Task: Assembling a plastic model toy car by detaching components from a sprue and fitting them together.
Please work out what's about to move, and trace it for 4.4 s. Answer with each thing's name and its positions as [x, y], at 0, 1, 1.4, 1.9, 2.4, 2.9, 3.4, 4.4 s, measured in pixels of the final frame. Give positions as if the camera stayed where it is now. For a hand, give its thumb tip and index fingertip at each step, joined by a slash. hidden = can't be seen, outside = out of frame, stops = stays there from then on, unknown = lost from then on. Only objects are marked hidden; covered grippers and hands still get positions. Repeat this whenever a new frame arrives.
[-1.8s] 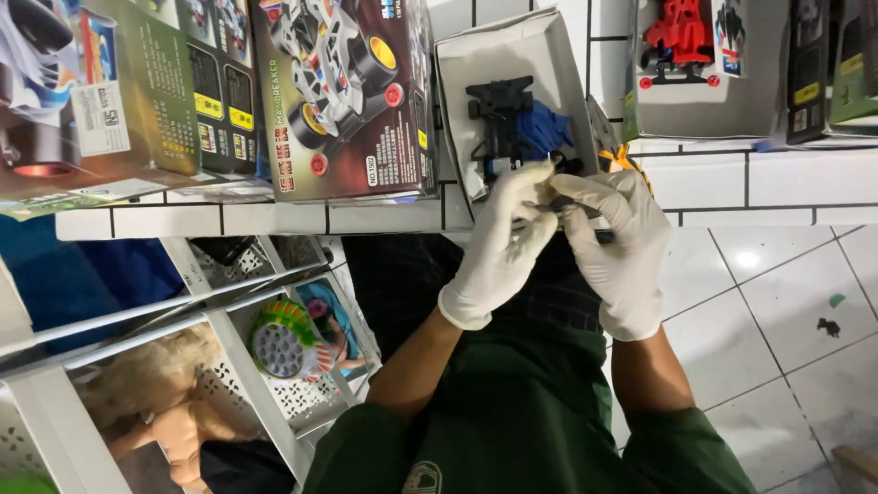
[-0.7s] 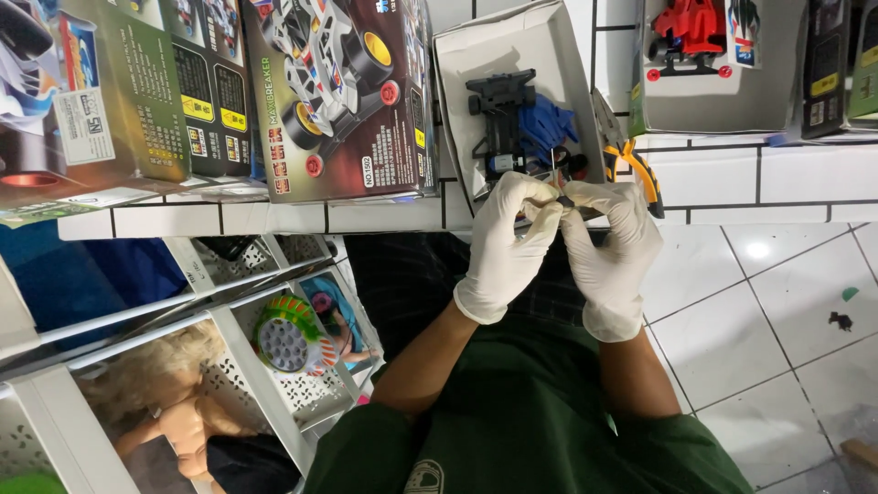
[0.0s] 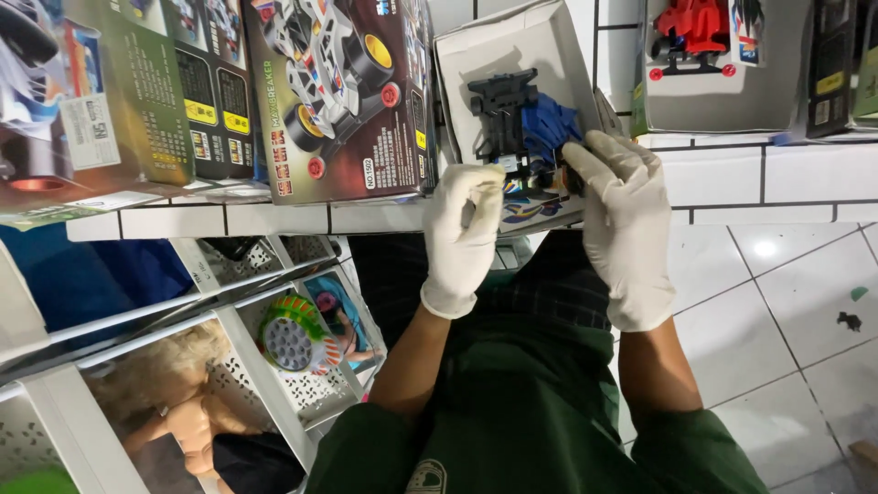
black toy car chassis: [503, 121] [493, 141] [530, 170] [531, 158] [566, 165] [527, 172] [497, 150] [497, 150]
black wheel with metal axle: [477, 104] [490, 151] [495, 168] [490, 144] [463, 156] [479, 166] [514, 187] [530, 191]
left hand: [496, 186]/[500, 179] [506, 173]/[487, 131] [531, 174]/[515, 138] [519, 144]/[503, 126] [480, 140]/[481, 121] [510, 162]/[505, 145] [549, 175]/[533, 165] [511, 160]/[533, 159]
right hand: [572, 176]/[576, 139] [520, 228]/[514, 201] [537, 155]/[553, 140] [638, 103]/[638, 95] [577, 96]/[576, 101] [540, 137]/[554, 111] [542, 174]/[549, 166] [594, 154]/[569, 143]

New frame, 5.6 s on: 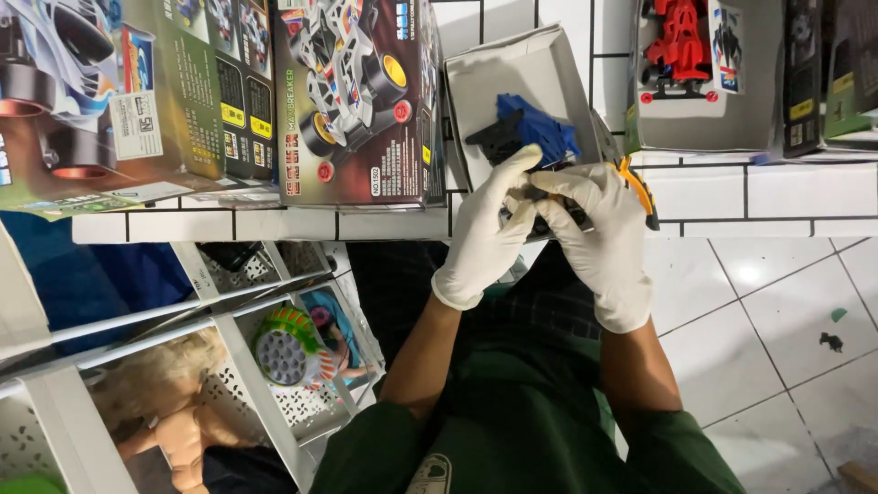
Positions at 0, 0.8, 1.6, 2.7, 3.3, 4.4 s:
black toy car chassis: [508, 148] [508, 148] [508, 148] [546, 145] [543, 156] [524, 175]
black wheel with metal axle: [528, 196] [559, 191] [573, 173] hidden hidden hidden
left hand: [530, 197]/[532, 152] [556, 197]/[552, 190] [493, 178]/[499, 166] [531, 185]/[523, 143] [520, 180]/[516, 142] [511, 181]/[513, 135]
right hand: [530, 200]/[539, 176] [562, 190]/[570, 177] [571, 158]/[567, 130] [558, 118]/[569, 87] [528, 132]/[539, 122] [538, 136]/[527, 132]

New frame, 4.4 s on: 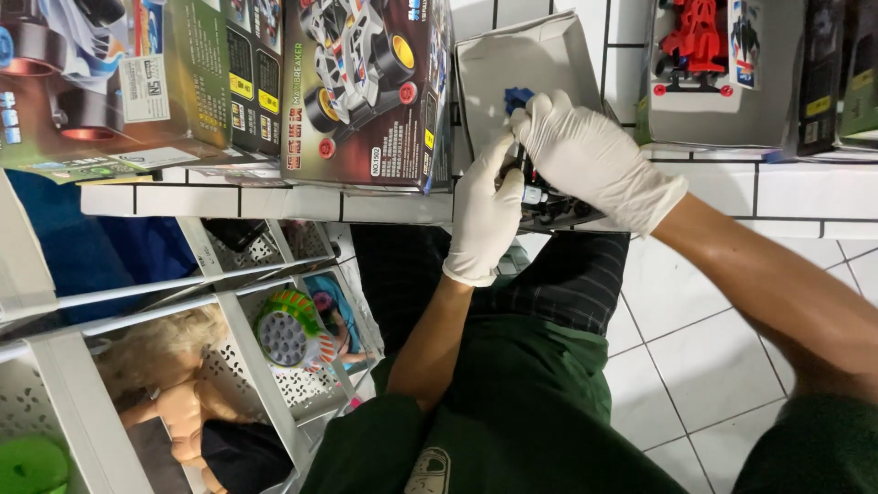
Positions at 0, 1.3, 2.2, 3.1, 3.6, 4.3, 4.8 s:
black toy car chassis: [527, 162] [529, 132] [519, 120] [509, 129] [543, 114] [539, 99] [519, 92]
small silver motor: hidden hidden [529, 169] [562, 174] hidden hidden hidden
left hand: [515, 170]/[520, 123] [510, 162]/[507, 100] [512, 164]/[489, 117] [524, 149]/[507, 134] [542, 121]/[532, 110] [525, 125]/[527, 110] [513, 111]/[510, 93]
right hand: [544, 125]/[533, 121] [578, 135]/[576, 119] [548, 167]/[553, 150] [535, 173]/[570, 172] [580, 165]/[573, 136] [560, 153]/[577, 158] [568, 160]/[573, 136]

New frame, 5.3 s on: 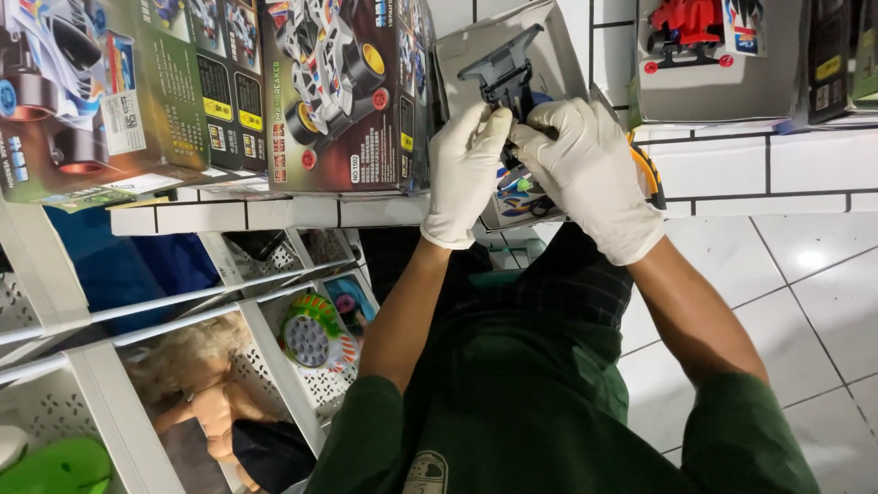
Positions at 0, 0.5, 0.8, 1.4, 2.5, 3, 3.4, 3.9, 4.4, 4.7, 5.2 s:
black toy car chassis: [508, 89] [517, 96] [522, 97] [549, 109] [524, 104] stops
yellow-handled pliers: [638, 158] [638, 158] [638, 158] hidden [611, 143] [627, 152] [555, 172] [565, 175] [578, 176] [566, 187] [600, 174]
small silver motor: hidden hidden hidden [557, 153] [521, 129] [507, 127] [490, 132] [504, 140] [511, 141] hidden hidden
left hand: [502, 119]/[502, 113] [517, 110]/[511, 87] [522, 109]/[517, 85] [538, 142]/[534, 113] [520, 124]/[517, 116] [501, 123]/[507, 110] [476, 127]/[490, 114] [504, 140]/[506, 128] [523, 141]/[526, 113] [524, 134]/[537, 146] [499, 99]/[505, 85]
right hand: [522, 136]/[535, 127] [546, 138]/[545, 116] [583, 131]/[572, 116] [542, 159]/[548, 135] [598, 186]/[617, 162] [619, 173]/[640, 174] [557, 196]/[578, 195] [570, 195]/[588, 193] [579, 197]/[595, 202] [567, 205]/[583, 213] [584, 204]/[604, 194]

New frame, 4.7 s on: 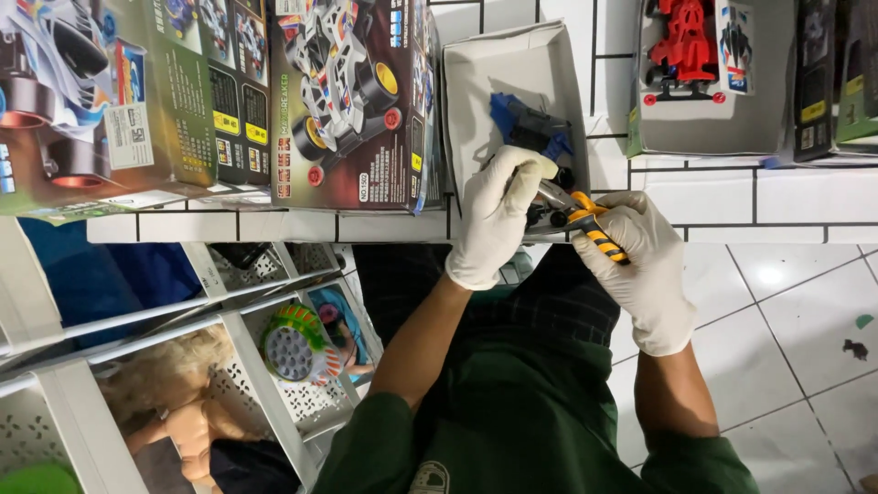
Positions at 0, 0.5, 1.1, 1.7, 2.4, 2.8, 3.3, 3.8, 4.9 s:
black toy car chassis: [535, 130] [535, 130] [528, 138] [495, 146] [495, 146] [495, 146] [495, 146] [495, 146] hidden
yellow-handled pliers: [580, 211] [609, 200] [615, 165] [618, 172] stops
white box tray with blue car parts: [516, 130] [516, 130] [516, 130] [518, 124] [520, 121] [513, 191] [516, 216] [525, 184] [527, 225]
box lid with blue car picture: hidden hidden hidden hidden [510, 234] [504, 65] [505, 71] [532, 21] [533, 118]
left hand: [539, 158]/[550, 170] [511, 120]/[518, 107] [527, 171]/[501, 131] [524, 186]/[503, 150] [471, 226]/[457, 215] [442, 255]/[445, 211] [457, 283]/[445, 224] [463, 240]/[451, 193] [491, 237]/[448, 186]
right hand: [572, 227]/[588, 235] [588, 226]/[607, 216] [602, 206]/[616, 182] [545, 231]/[548, 220] [539, 219]/[547, 216] [535, 286]/[527, 288] [541, 33]/[547, 20] [577, 168]/[568, 141] [564, 234]/[552, 193]

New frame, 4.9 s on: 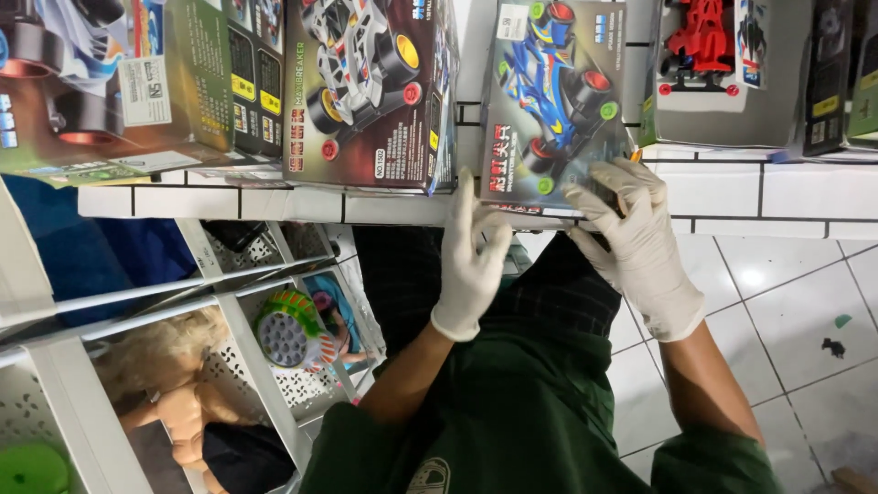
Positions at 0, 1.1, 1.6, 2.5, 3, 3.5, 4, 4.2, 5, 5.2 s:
yellow-handled pliers: [634, 154] [634, 154] [634, 154] [634, 154] [634, 154] [634, 154] [626, 163] [629, 162] [715, 144] [715, 144]
box lid with blue car picture: [556, 104] [537, 99] [538, 106] [425, 29] [348, 58] stops
grey box tray for red car: [722, 63] [722, 63] [722, 63] [722, 63] [722, 63] [725, 44] [537, 102] [535, 99] [564, 128] [564, 128]
red toy car: [698, 40] [698, 40] [698, 40] [698, 40] [698, 40] [698, 40] [698, 40] [698, 40] [557, 104] [564, 106]
small black and blue sticker sheet: [752, 41] [752, 41] [752, 41] [752, 41] [752, 41] [752, 41] [752, 41] [752, 41] [592, 106] [610, 109]
left hand: [505, 224]/[463, 171] [550, 194]/[583, 164] [529, 231]/[526, 178] [426, 248]/[391, 202] [423, 200]/[392, 166] [522, 249]/[528, 208] [511, 211]/[523, 196] [510, 207]/[521, 200] [543, 192]/[546, 131] [549, 181]/[550, 86]
right hand: [575, 225]/[568, 182] [570, 213]/[600, 179] [558, 194]/[593, 152] [509, 156]/[535, 112] [673, 168]/[697, 134] [682, 133]/[686, 126] [616, 207]/[638, 185] [608, 193]/[632, 168] [573, 153]/[579, 121] [601, 149]/[604, 128]

